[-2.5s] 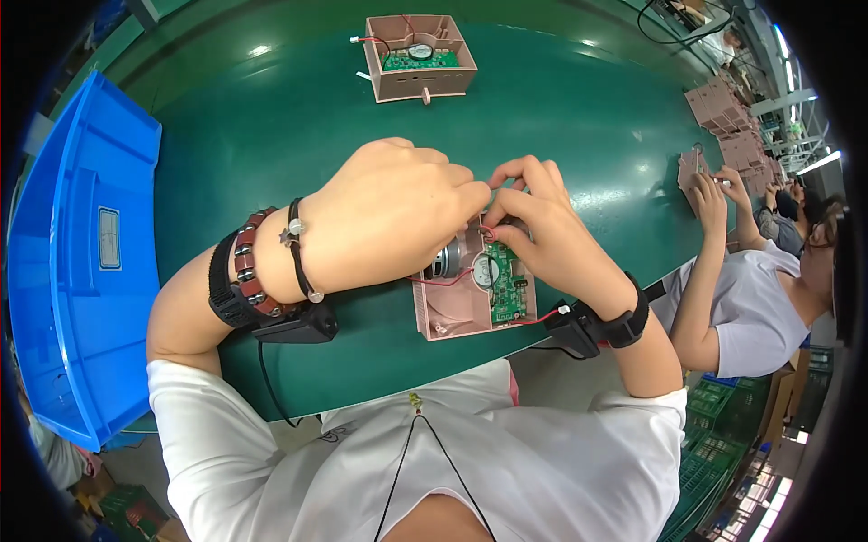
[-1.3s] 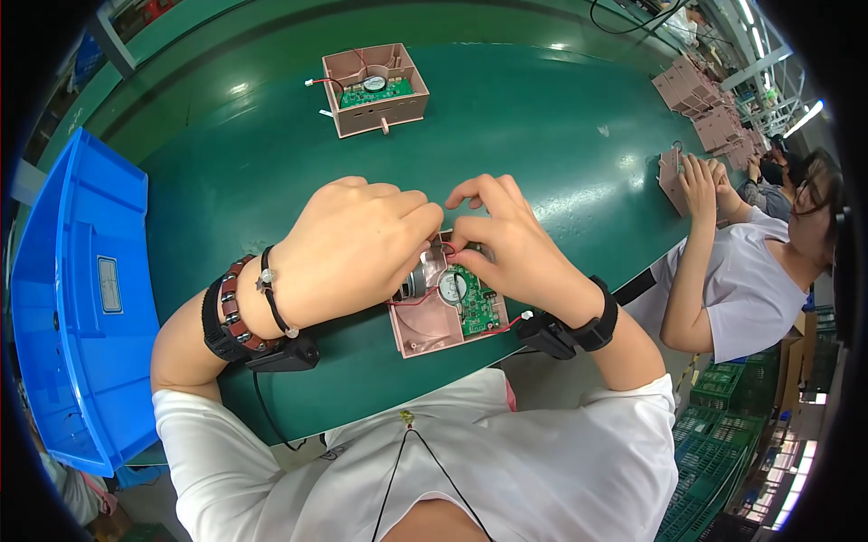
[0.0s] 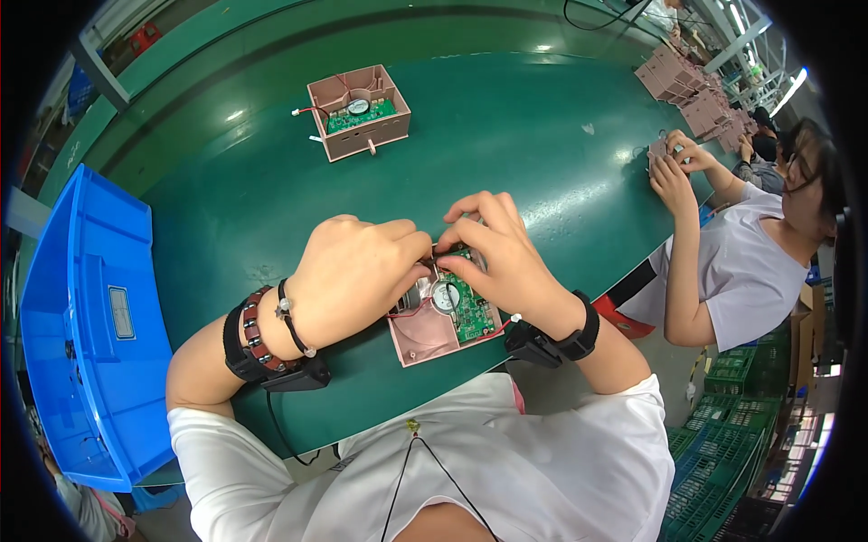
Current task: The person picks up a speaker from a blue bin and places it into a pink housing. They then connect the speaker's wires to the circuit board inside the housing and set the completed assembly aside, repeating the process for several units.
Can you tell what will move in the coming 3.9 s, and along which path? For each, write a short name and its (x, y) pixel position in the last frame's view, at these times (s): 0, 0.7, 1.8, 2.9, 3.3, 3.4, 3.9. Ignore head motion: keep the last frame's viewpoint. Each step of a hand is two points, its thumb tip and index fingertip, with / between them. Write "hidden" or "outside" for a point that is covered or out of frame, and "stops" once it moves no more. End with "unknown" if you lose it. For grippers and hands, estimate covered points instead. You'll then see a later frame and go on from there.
pink housing with circuit board: (442, 309) (436, 306) (472, 212) (521, 74) (520, 70) stops
left hand: (413, 273)/(408, 263) (414, 260)/(409, 250) (335, 153)/(335, 134) (328, 166)/(320, 150) (319, 154)/(315, 141) (309, 155)/(306, 143) (309, 152)/(304, 142)
right hand: (444, 263)/(451, 252) (433, 256)/(436, 250) (469, 254)/(458, 250) (532, 93)/(530, 83) (507, 96)/(511, 70) (487, 95)/(490, 66) (501, 91)/(501, 69)

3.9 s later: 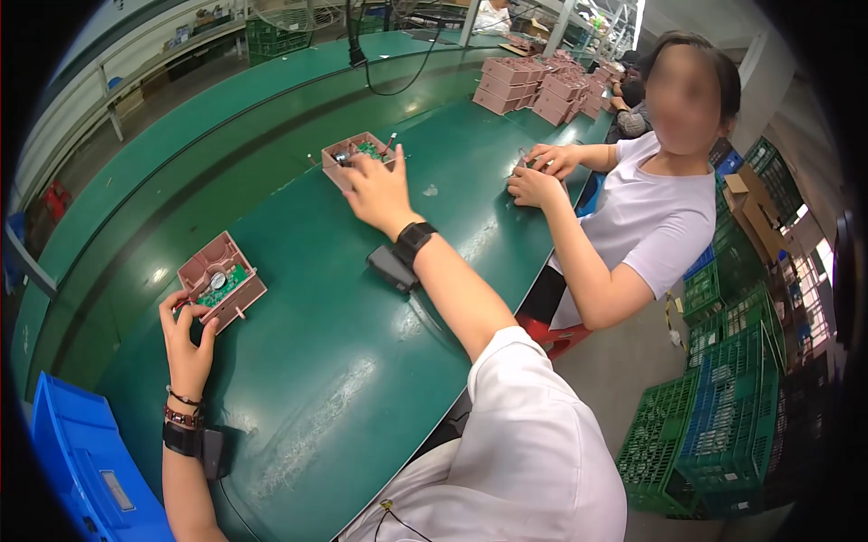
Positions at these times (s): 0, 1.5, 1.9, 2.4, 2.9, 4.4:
pink housing with circuit board: (358, 161) (382, 162) (379, 166) stops
pink housing with circuit board: hidden hidden hidden (49, 382) (71, 354) (249, 396)
left hand: (208, 320)/(200, 312) (201, 324)/(195, 320) (223, 317)/(209, 307) (237, 329)/(228, 315) (98, 323)/(80, 319) (320, 410)/(314, 397)
right hand: (348, 192)/(339, 173) (368, 179)/(376, 178) (372, 164)/(376, 158) (270, 195)/(266, 202) (266, 175)/(268, 140) (215, 248)/(193, 222)

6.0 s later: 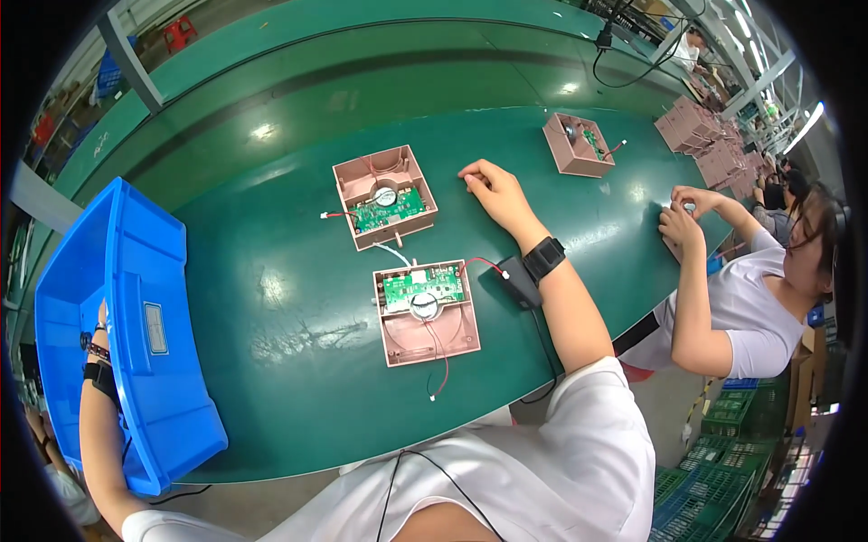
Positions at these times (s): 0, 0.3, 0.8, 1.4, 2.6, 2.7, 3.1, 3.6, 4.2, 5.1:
pink housing with circuit board: (426, 313) (426, 313) (426, 313) (426, 313) (427, 320) (424, 321) (425, 318) (415, 367) (443, 345) (459, 346)
round black speaker with wires: hidden hidden hidden (540, 298) (513, 251) (509, 253) (511, 236) (522, 217) (504, 238) (452, 315)
round black speaker with wires: hidden hidden hidden (432, 236) (241, 296) stops
left hand: (131, 318)/(124, 294) (113, 292)/(106, 275) unknown
right hand: (467, 179)/(462, 175) (462, 177)/(458, 174) (488, 148)/(480, 145) (479, 318)/(492, 214) (472, 252)/(529, 203) (467, 253)/(520, 207) (477, 240)/(524, 193) (492, 222)/(535, 176) (468, 250)/(513, 203) (441, 324)/(438, 291)

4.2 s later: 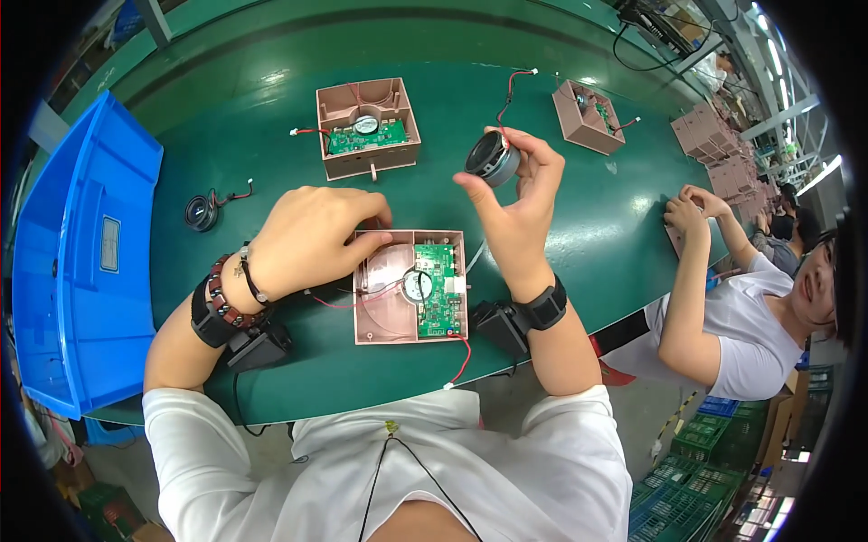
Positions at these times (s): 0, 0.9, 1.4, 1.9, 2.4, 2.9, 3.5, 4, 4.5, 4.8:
pink housing with circuit board: (410, 286) (425, 279) (429, 263) (418, 261) (425, 272) (426, 266) (436, 266) stops
pink housing with circuit board: hidden hidden hidden (157, 107) (157, 107) (157, 107) (157, 107) (157, 107) (248, 66) (250, 109)
round black speaker with wires: (492, 159) (417, 228) (459, 166) (404, 243) (411, 248) stops
left hand: (383, 236)/(377, 222) (409, 264)/(398, 193) (380, 327)/(354, 293) (366, 322)/(363, 316) (377, 357)/(381, 338) (391, 325)/(393, 267) (388, 357)/(396, 269) (276, 70)/(277, 48) (236, 87)/(235, 71) (243, 115)/(244, 98)
right hand: (452, 179)/(508, 130) (408, 254)/(405, 200) (439, 205)/(466, 147) (418, 280)/(422, 229) (425, 284)/(427, 230) (426, 280)/(418, 226) (434, 284)/(422, 238) (503, 211)/(497, 206) (489, 223)/(468, 210) (462, 257)/(457, 232)

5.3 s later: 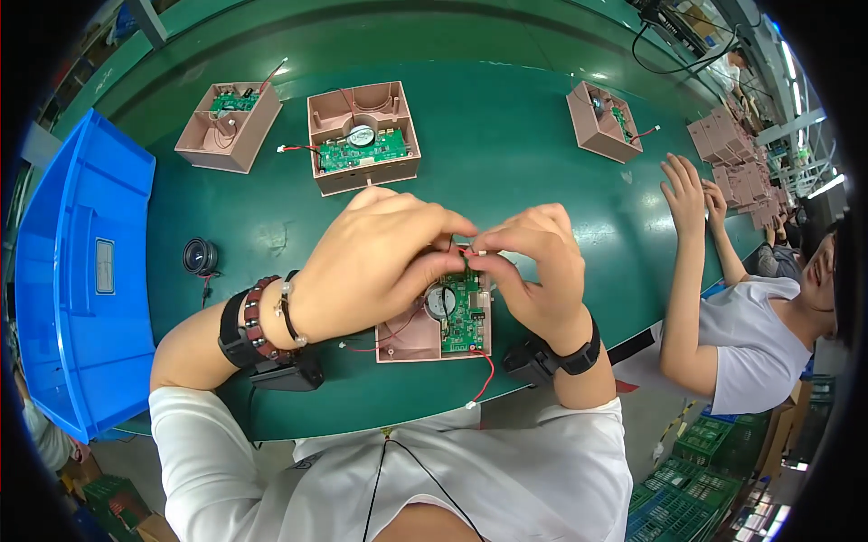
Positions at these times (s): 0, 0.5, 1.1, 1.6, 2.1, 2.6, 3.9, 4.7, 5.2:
left hand: (441, 263)/(458, 232) (439, 249)/(442, 238) (431, 259)/(432, 249) (393, 298)/(388, 243) (386, 319)/(398, 242) (390, 307)/(386, 247) (388, 306)/(383, 252) (420, 264)/(416, 258) (425, 255)/(416, 247)
right hand: (467, 257)/(482, 246) (474, 244)/(478, 237) (456, 256)/(460, 247) (457, 267)/(465, 256) (461, 272)/(468, 264) (461, 270)/(468, 263) (462, 263)/(465, 255) (455, 265)/(459, 259) (454, 253)/(463, 247)

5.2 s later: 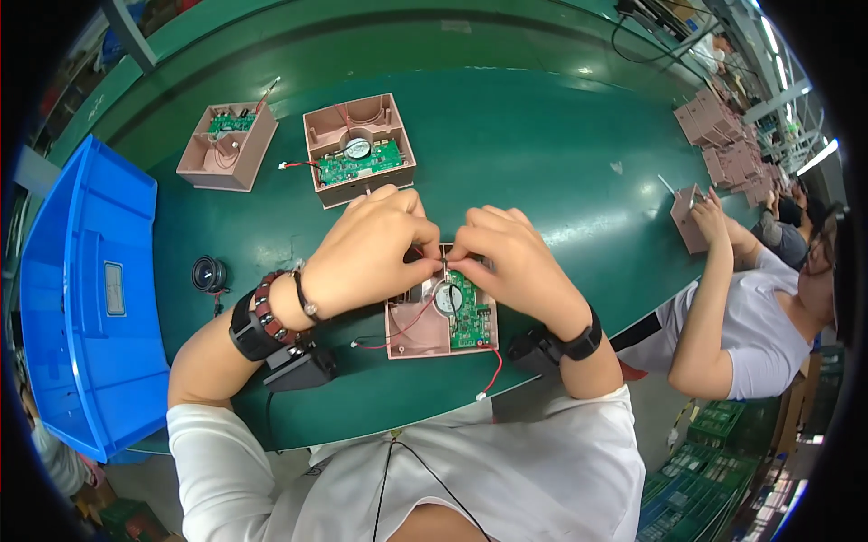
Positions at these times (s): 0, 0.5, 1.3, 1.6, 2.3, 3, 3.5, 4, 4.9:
pink housing with circuit board: (358, 149) (358, 149) (358, 149) (359, 159) (415, 332) (415, 332) (415, 332) (431, 334) (419, 333)
pink housing with circuit board: (441, 302) (439, 305) (582, 150) stops
round black speaker with wires: hidden (406, 293) (578, 125) stops
round black speaker with wires: (208, 274) (208, 274) (223, 268) (235, 274) (384, 279) (435, 271) (431, 271) (437, 246) (409, 325)
left hand: (429, 269)/(419, 262) (386, 253)/(388, 214) (243, 280)/(221, 254) (253, 282)/(236, 268) (353, 207)/(405, 239) (417, 278)/(415, 249) (378, 260)/(350, 227) (396, 366)/(369, 295) (398, 412)/(390, 397)
right hand: (456, 264)/(464, 258) (435, 332)/(422, 299) (417, 204)/(401, 157) (396, 194)/(390, 162) (433, 272)/(416, 238) (417, 301)/(436, 210) (437, 310)/(432, 226) (436, 279)/(446, 206) (423, 357)/(414, 300)

